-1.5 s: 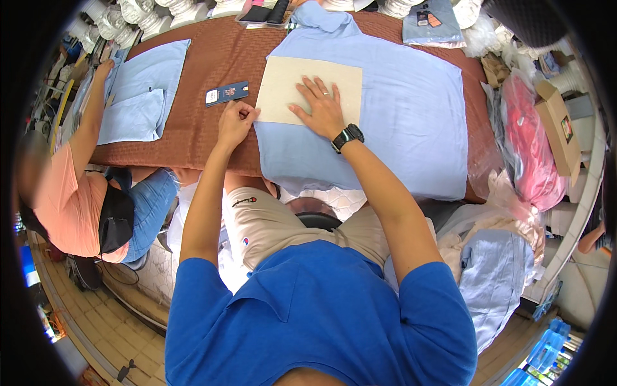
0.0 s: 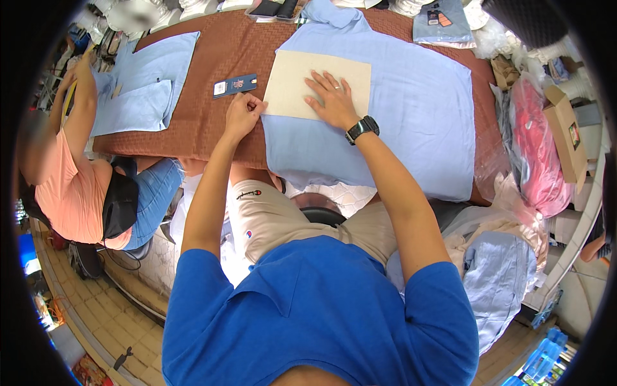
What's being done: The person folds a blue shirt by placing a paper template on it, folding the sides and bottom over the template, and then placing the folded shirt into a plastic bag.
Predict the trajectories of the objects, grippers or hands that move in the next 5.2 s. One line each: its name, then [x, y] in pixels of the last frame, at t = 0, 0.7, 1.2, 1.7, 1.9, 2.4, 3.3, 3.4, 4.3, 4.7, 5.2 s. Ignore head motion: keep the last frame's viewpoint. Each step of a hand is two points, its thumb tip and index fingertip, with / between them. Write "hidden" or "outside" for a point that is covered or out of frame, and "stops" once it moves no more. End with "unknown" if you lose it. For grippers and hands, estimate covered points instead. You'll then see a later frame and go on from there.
light blue shirt: [384, 114] [381, 112] [381, 112] [381, 112] [381, 112] [381, 114] [374, 103] [376, 96] [386, 94] [378, 88] [383, 89]
left hand: [266, 103]/[258, 107] [301, 104]/[308, 89] [301, 104]/[310, 92] [306, 106]/[314, 89] [303, 109]/[311, 90] [307, 109]/[315, 91] [301, 92]/[309, 89] [297, 84]/[306, 81] [299, 82]/[294, 70] [292, 86]/[285, 72] [295, 90]/[289, 74]

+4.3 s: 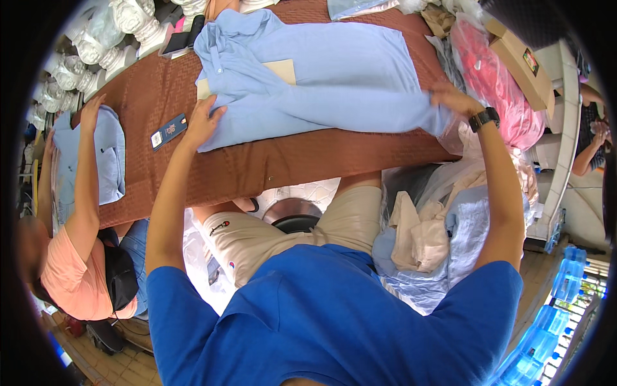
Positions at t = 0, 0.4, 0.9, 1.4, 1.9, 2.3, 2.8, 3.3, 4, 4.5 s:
light blue shirt: [313, 85] [305, 81] [309, 81] [308, 82] [304, 85] [304, 90] [296, 86] [288, 81] [294, 83] [299, 86]
left hand: [224, 107]/[216, 97] [220, 113]/[209, 102] [223, 117]/[213, 102] [220, 117]/[213, 103] [221, 117]/[219, 106] [220, 112]/[215, 105] [225, 113]/[219, 102] [227, 119]/[221, 105] [226, 115]/[218, 101] [218, 123]/[223, 115]
right hand: [429, 113]/[426, 107] [417, 88]/[416, 88] [436, 128]/[440, 114] [420, 96]/[424, 83] [416, 77]/[426, 75] [417, 95]/[425, 81] [276, 76]/[279, 66] [200, 49]/[210, 33] outside [363, 103]/[373, 89]

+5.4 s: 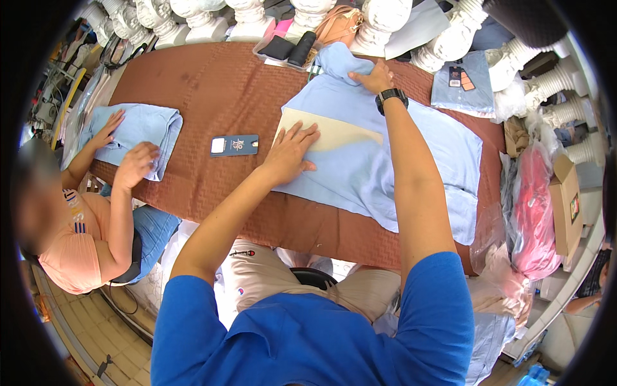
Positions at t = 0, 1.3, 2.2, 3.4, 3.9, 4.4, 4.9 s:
light blue shirt: [374, 150] [384, 174] stops
left hand: [313, 167]/[319, 132] [295, 152]/[306, 130] stops
right hand: [354, 72]/[380, 60] [482, 172]/[481, 169] [466, 185]/[475, 178] [428, 196]/[425, 186] [432, 193]/[428, 191] [432, 191]/[435, 189] [442, 197]/[443, 189]

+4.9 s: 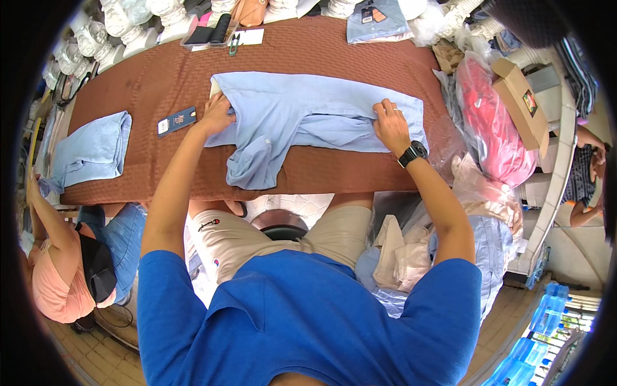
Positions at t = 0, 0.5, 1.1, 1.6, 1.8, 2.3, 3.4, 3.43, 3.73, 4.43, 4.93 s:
light blue shirt: [312, 110] [314, 110] [312, 111] [305, 109] [305, 111] [300, 113] [305, 110] [308, 111] [308, 111] [317, 113] [314, 111]
left hand: [235, 118]/[238, 95] [235, 117]/[238, 94] [237, 118]/[239, 94] [239, 117]/[241, 96] [235, 115]/[237, 92] [226, 120]/[224, 84] [226, 116]/[235, 101] [227, 116]/[236, 100] [225, 117]/[235, 99] [220, 120]/[239, 101] [228, 106]/[237, 94]
right hand: [380, 117]/[377, 108] [367, 107]/[365, 102] [412, 132]/[410, 125] [298, 101]/[303, 84] [244, 92]/[241, 80] [230, 101]/[231, 81] [359, 73]/[361, 62] [359, 75]/[363, 64] [363, 67]/[371, 65] [314, 100]/[330, 81] [404, 104]/[415, 101]

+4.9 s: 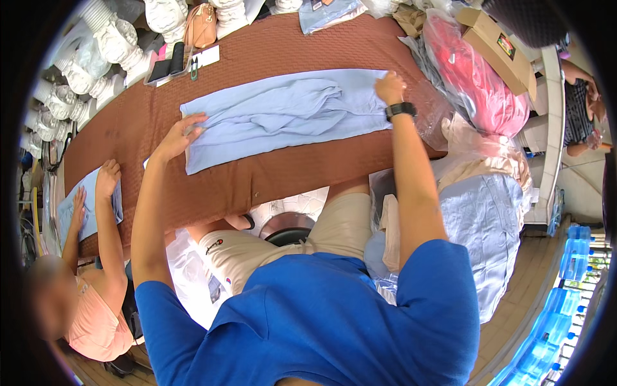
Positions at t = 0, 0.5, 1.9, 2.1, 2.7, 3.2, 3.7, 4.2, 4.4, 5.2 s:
light blue shirt: [289, 111] [298, 112] [300, 112] [294, 111] [283, 114] [279, 116] [273, 115] [269, 113] [242, 119] [236, 123]
beige paper template: [192, 126] [192, 126] [192, 126] [192, 126] [192, 126] [192, 126] [192, 126] [192, 126] [192, 126] [193, 147]
left hand: [205, 128]/[211, 113] [344, 112]/[344, 90] [360, 108]/[354, 91] [335, 68]/[322, 70] [351, 122]/[356, 111] [371, 132]/[374, 123] [361, 109]/[353, 103] [351, 104]/[344, 96] [265, 110]/[260, 114] [201, 158]/[184, 159]
right hand: [380, 81]/[391, 75] [393, 102]/[405, 94] [386, 89]/[387, 76] [353, 83]/[356, 82] [359, 93]/[356, 84] [350, 78]/[356, 75] [355, 68]/[354, 56] [344, 47]/[344, 39] [252, 38]/[251, 41] [193, 103]/[196, 97]

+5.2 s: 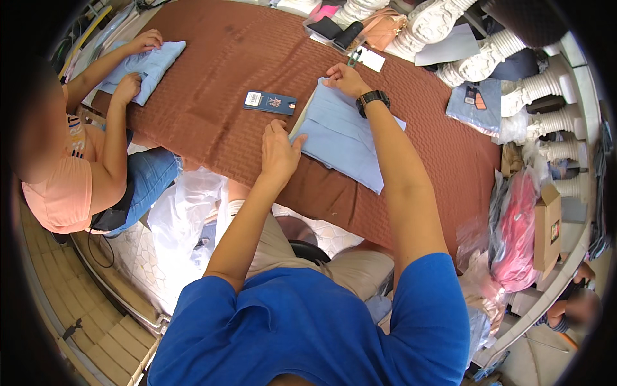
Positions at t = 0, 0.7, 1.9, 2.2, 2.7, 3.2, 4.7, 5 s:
light blue shirt: [347, 133] [424, 95] [399, 150] [391, 145] stops
beige paper template: [300, 121] hidden hidden hidden [371, 182] stops
navy hang tag: [270, 102] hidden [414, 194] [409, 146] [385, 132] stops
green thread snips: [354, 58] [354, 58] [354, 58] [354, 58] [355, 52] [416, 97] [412, 123] [412, 122]
left hand: [300, 137]/[285, 124] [394, 52]/[404, 46] [399, 172]/[410, 155] [398, 158]/[402, 141] [354, 70]/[351, 58] [410, 93]/[406, 91] [406, 108]/[406, 107] [405, 108]/[406, 108]
right hand: [322, 81]/[327, 77] [485, 81]/[484, 74] [404, 198]/[413, 178] [431, 142]/[414, 147] [409, 127]/[413, 123] [429, 95]/[421, 95] [409, 124]/[410, 119] [409, 123]/[410, 118]

